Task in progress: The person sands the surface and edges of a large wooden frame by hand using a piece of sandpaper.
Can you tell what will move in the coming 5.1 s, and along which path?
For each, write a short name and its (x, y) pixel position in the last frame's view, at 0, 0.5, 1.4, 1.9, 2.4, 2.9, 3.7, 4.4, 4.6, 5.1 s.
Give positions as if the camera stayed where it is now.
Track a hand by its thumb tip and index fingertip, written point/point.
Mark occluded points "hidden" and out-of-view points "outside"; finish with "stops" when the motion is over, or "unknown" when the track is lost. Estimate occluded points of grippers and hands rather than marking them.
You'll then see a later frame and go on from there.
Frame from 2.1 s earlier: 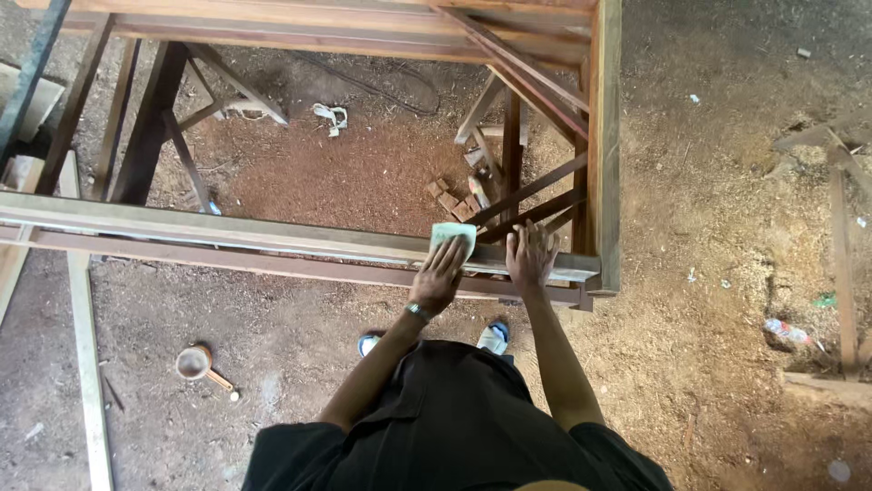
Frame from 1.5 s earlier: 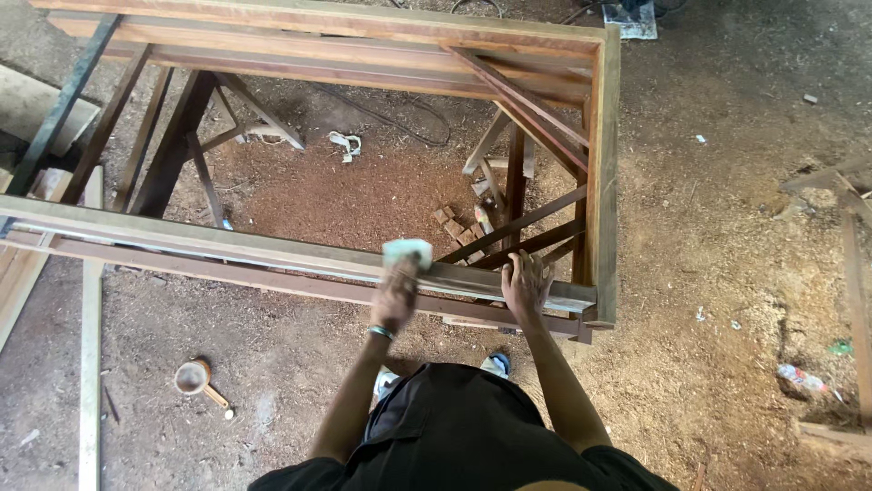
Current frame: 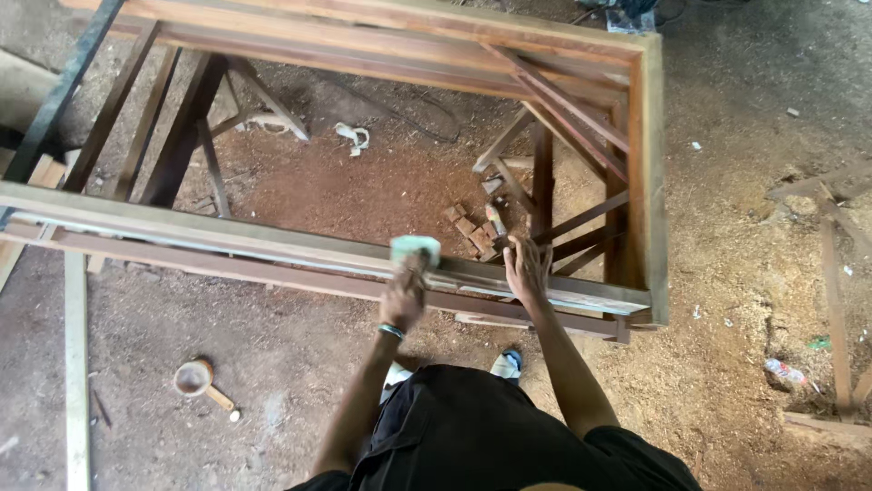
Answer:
pale green sandpaper: (414, 251) (423, 249) (424, 228) (419, 230) (401, 241) (372, 239) (377, 236) (382, 239) (377, 253) (381, 243)
left hand: (415, 281)/(429, 256) (419, 276)/(431, 251) (442, 249)/(434, 225) (437, 246)/(429, 227) (417, 267)/(418, 241) (381, 271)/(381, 242) (384, 265)/(393, 249) (395, 265)/(395, 248) (383, 283)/(386, 257) (395, 271)/(392, 246)
right hand: (507, 247)/(515, 235) (524, 247)/(533, 242) (525, 239)/(533, 228) (521, 243)/(527, 233) (521, 243)/(529, 234) (500, 256)/(508, 243) (456, 252)/(463, 254) (442, 255)/(451, 255) stops

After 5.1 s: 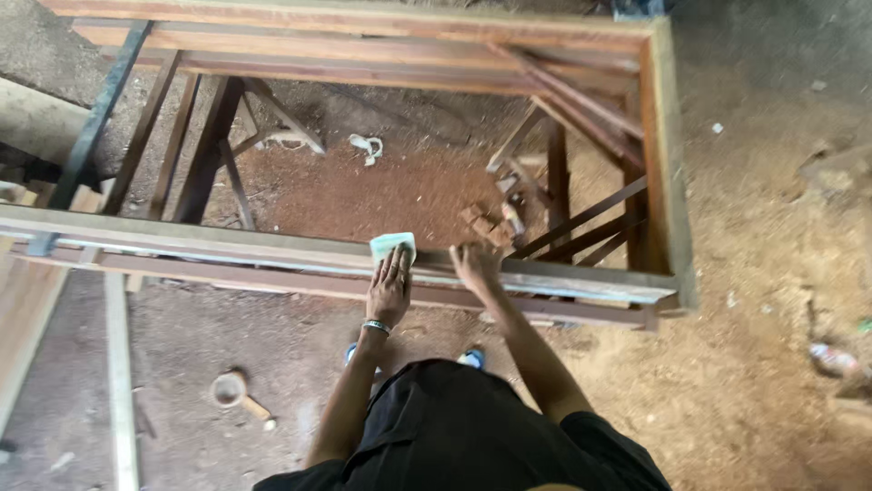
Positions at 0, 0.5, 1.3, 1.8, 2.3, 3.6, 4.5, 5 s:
pale green sandpaper: (392, 248) (344, 252) (289, 243) (300, 253) (319, 254) (257, 252) (253, 238) (230, 237)
left hand: (407, 275)/(403, 251) (363, 273)/(358, 250) (308, 266)/(303, 241) (313, 278)/(311, 252) (334, 278)/(331, 252) (274, 272)/(270, 251) (278, 255)/(267, 234) (255, 255)/(247, 234)
right hand: (449, 255)/(460, 256) (422, 257)/(439, 235) (395, 258)/(408, 252) (395, 266)/(409, 259) (392, 269)/(405, 255) (328, 264)/(336, 244) (327, 290)/(343, 249) (331, 283)/(336, 245)

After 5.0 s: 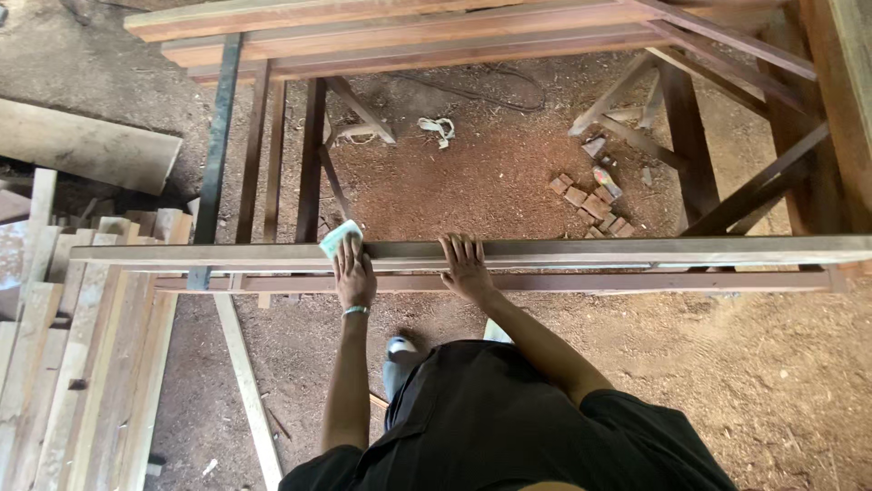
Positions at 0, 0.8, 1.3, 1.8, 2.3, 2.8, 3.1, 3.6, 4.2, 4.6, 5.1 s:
pale green sandpaper: (341, 239) (347, 253) (335, 229) (305, 239) (310, 240) (323, 250) (318, 244) (268, 241) (282, 259) (300, 262) (298, 256)
left hand: (365, 254)/(355, 234) (360, 273)/(360, 250) (356, 251)/(351, 230) (332, 253)/(324, 233) (324, 262)/(328, 237) (330, 281)/(332, 252) (328, 266)/(330, 238) (293, 254)/(279, 233) (309, 272)/(298, 254) (315, 285)/(311, 261) (311, 281)/(305, 257)
right hand: (439, 277)/(443, 239) (428, 267)/(443, 240) (433, 239)/(442, 224) (391, 259)/(401, 242) (388, 260)/(401, 240) (389, 257)/(403, 242) (399, 248)/(413, 247) (398, 250)/(413, 247) (394, 262)/(405, 249) (383, 259)/(396, 247) (383, 255)/(398, 246)

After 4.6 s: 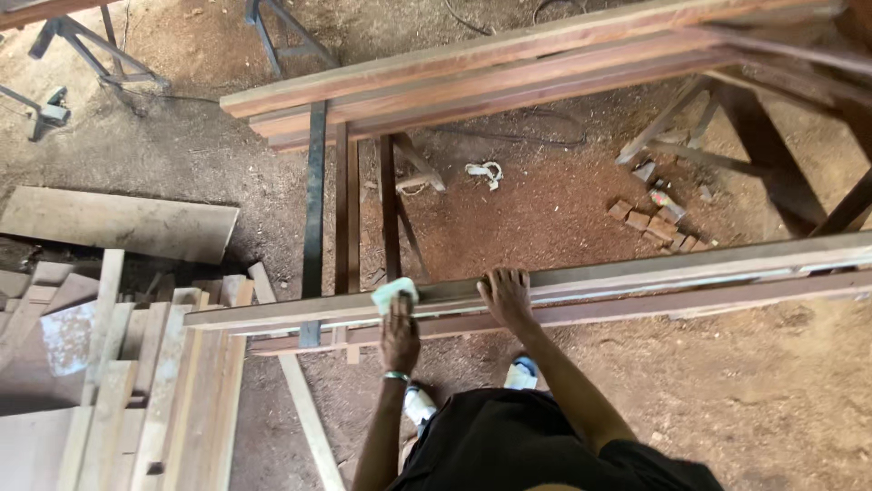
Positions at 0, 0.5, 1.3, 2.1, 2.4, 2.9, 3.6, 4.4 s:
pale green sandpaper: (395, 295) (393, 289) (323, 293) (286, 284) (326, 283) (362, 270) (374, 279) (306, 287)
left hand: (412, 318)/(407, 292) (407, 314)/(402, 289) (356, 321)/(336, 293) (312, 290)/(301, 273) (339, 305)/(336, 283) (381, 295)/(376, 271) (386, 306)/(381, 283) (319, 304)/(316, 283)
right hand: (479, 285)/(490, 272) (478, 281)/(490, 271) (433, 285)/(440, 262) (425, 282)/(437, 270) (425, 280)/(437, 268) (427, 284)/(439, 265) (427, 288)/(438, 266) (436, 274)/(451, 268)

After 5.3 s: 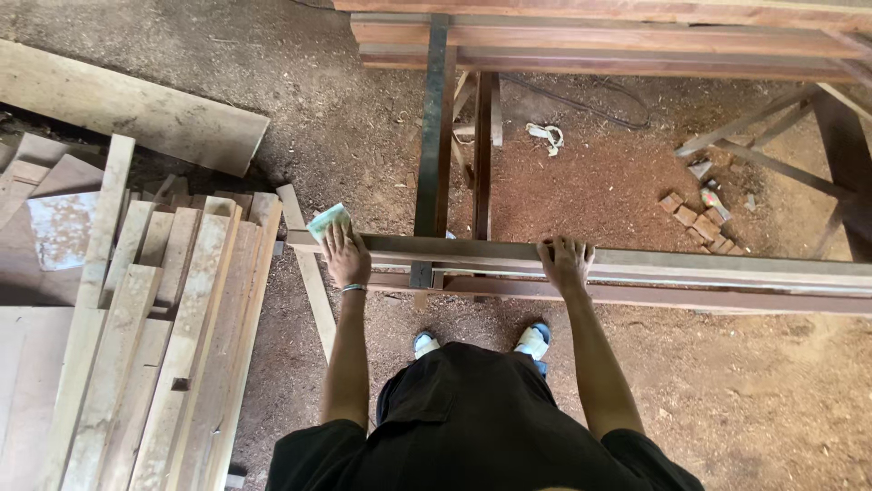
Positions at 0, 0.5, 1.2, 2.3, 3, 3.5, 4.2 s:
pale green sandpaper: (328, 222) (353, 228) (319, 222) (276, 223) (402, 210) (481, 237) (479, 232)
left hand: (354, 231)/(341, 216) (370, 249)/(364, 225) (345, 235)/(332, 216) (305, 224)/(281, 213) (426, 216)/(409, 201) (508, 269)/(495, 235) (393, 257)/(383, 221)
right hand: (538, 242)/(551, 238) (540, 243)/(550, 241) (548, 241)/(562, 240) (521, 247)/(531, 244) (536, 244)/(540, 227) (509, 265)/(513, 226) (452, 274)/(473, 226)

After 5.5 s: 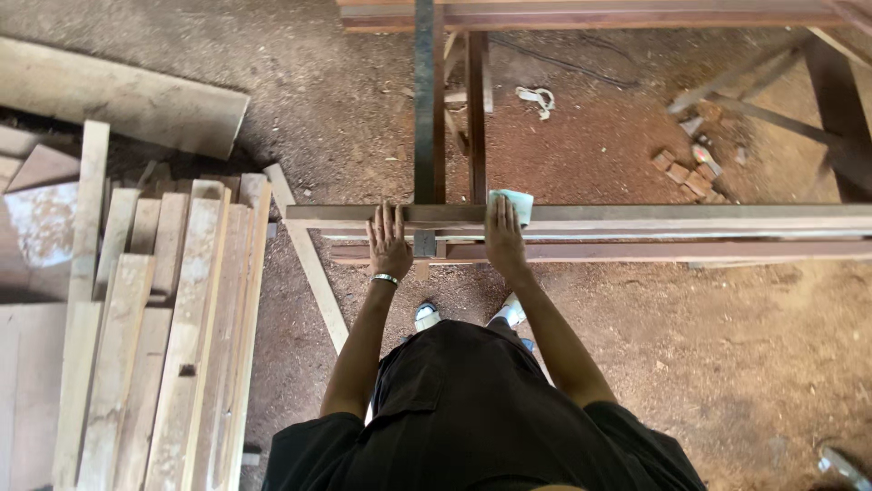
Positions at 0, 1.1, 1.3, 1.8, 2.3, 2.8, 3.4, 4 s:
pale green sandpaper: (511, 207) (523, 220) (535, 223) (549, 221) (553, 221) (568, 221) (593, 222) (607, 223)
left hand: (401, 244)/(395, 203) (450, 245)/(444, 204) (452, 247)/(446, 209) (458, 247)/(452, 209) (458, 243)/(448, 208) (460, 241)/(446, 212) (463, 240)/(446, 214) (466, 241)/(459, 214)
right hand: (491, 226)/(493, 198) (499, 239)/(506, 212) (527, 244)/(520, 216) (538, 238)/(533, 211) (544, 247)/(535, 217) (563, 245)/(553, 216) (591, 246)/(571, 224) (598, 247)/(586, 218)

